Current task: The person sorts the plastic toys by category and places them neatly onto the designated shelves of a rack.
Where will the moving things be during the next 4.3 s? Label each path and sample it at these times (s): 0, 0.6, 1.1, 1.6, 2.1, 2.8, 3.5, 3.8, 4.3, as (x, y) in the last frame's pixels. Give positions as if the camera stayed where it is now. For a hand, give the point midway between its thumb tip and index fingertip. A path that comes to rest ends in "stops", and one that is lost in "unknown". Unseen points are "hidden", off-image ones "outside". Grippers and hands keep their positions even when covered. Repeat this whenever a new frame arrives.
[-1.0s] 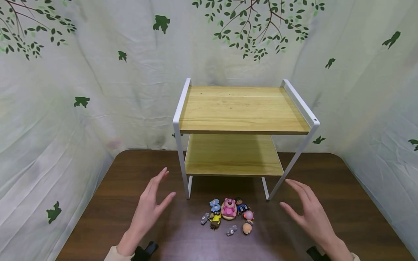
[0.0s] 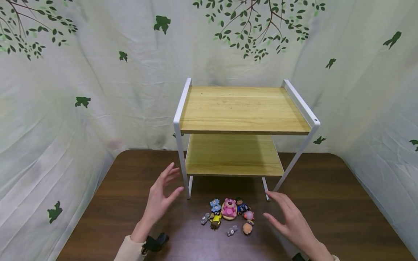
small peach-haired doll figurine: (248, 228) (248, 228) (248, 228) (248, 228) (248, 228) (247, 228) (247, 228) (246, 224) (245, 219)
left hand: (173, 176) (179, 178) stops
right hand: (260, 202) (252, 206) (247, 210) (244, 212) (239, 220) (239, 230) (238, 228) (238, 223) (236, 219)

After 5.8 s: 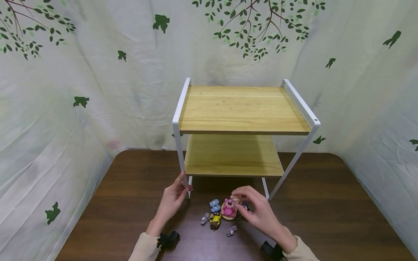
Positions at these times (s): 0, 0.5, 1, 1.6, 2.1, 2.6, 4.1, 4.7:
small peach-haired doll figurine: (236, 199) (232, 189) (226, 181) (218, 173) (211, 171) (206, 170) (193, 165) (193, 166)
right hand: (228, 200) (224, 190) (219, 182) (211, 173) (203, 171) (198, 170) (185, 165) (184, 165)

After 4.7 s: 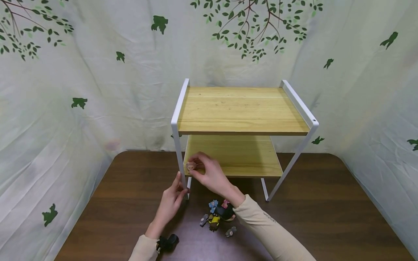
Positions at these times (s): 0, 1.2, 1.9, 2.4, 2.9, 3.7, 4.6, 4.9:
right hand: (183, 166) (185, 165) (203, 167) (210, 171) (216, 176) (220, 195) (223, 204) (222, 206)

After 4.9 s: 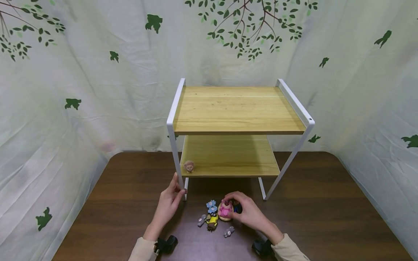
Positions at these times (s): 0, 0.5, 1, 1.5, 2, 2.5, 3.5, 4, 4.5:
pink bear toy on a round base: (225, 210) (225, 210) (225, 210) (225, 210) (225, 207) (224, 205) (221, 191) (219, 185) (218, 178)
right hand: (219, 206) (218, 208) (218, 209) (217, 209) (216, 206) (215, 203) (213, 189) (211, 183) (210, 176)

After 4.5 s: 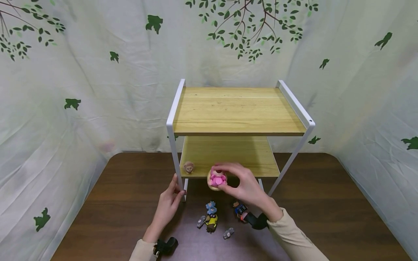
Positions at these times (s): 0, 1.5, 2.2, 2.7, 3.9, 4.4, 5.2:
pink bear toy on a round base: (217, 180) (213, 166) (211, 164) stops
right hand: (209, 177) (206, 163) (203, 161) (202, 160) (217, 164) (223, 174) (227, 187)

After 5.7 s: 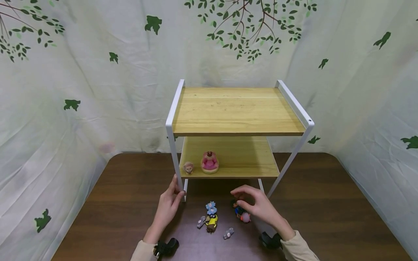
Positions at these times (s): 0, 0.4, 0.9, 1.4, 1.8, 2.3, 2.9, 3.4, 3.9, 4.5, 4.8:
dark-haired figurine in blue and black: (238, 209) (238, 209) (238, 209) (238, 209) (238, 210) (236, 209) (234, 208) (234, 209) (234, 207) (236, 202) (237, 198)
right hand: (228, 197) (229, 202) (229, 205) (229, 206) (229, 207) (227, 207) (225, 205) (224, 206) (224, 205) (226, 201) (226, 196)

